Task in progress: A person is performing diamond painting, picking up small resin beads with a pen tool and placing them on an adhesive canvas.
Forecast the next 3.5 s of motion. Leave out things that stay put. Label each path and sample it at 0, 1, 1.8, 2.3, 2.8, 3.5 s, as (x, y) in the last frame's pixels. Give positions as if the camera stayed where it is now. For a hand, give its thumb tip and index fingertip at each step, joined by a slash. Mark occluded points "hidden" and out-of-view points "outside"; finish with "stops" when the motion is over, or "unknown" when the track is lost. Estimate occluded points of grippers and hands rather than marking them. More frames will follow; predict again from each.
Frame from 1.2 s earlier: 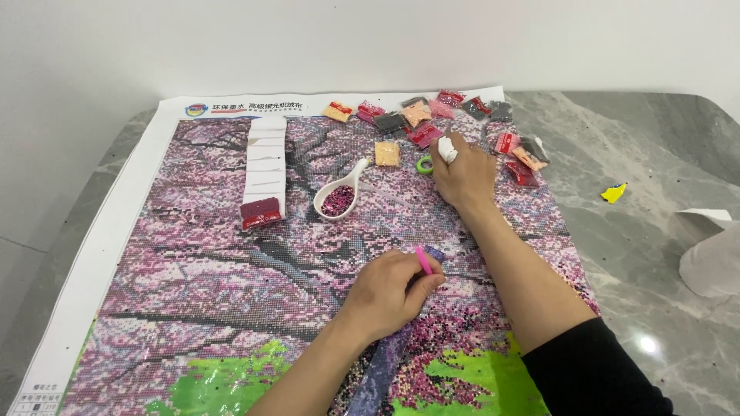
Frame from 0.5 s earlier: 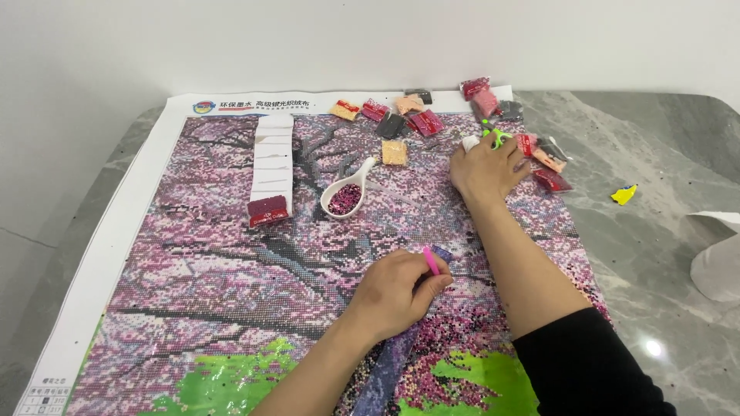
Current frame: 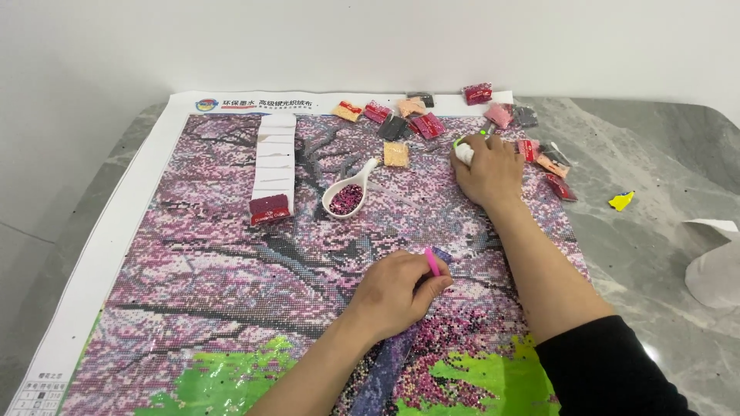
green-handled scissors: (474, 138) (451, 144) (451, 153) (389, 134) (443, 122) (346, 109)
crumpled white tissue: (464, 153) (462, 161) (464, 157) (408, 139) (458, 122) (357, 107)
right hand: (454, 157)/(467, 142) (454, 164)/(465, 156) (452, 161)/(475, 149) (403, 146)/(412, 131) (452, 128)/(466, 118) (367, 110)/(368, 100)

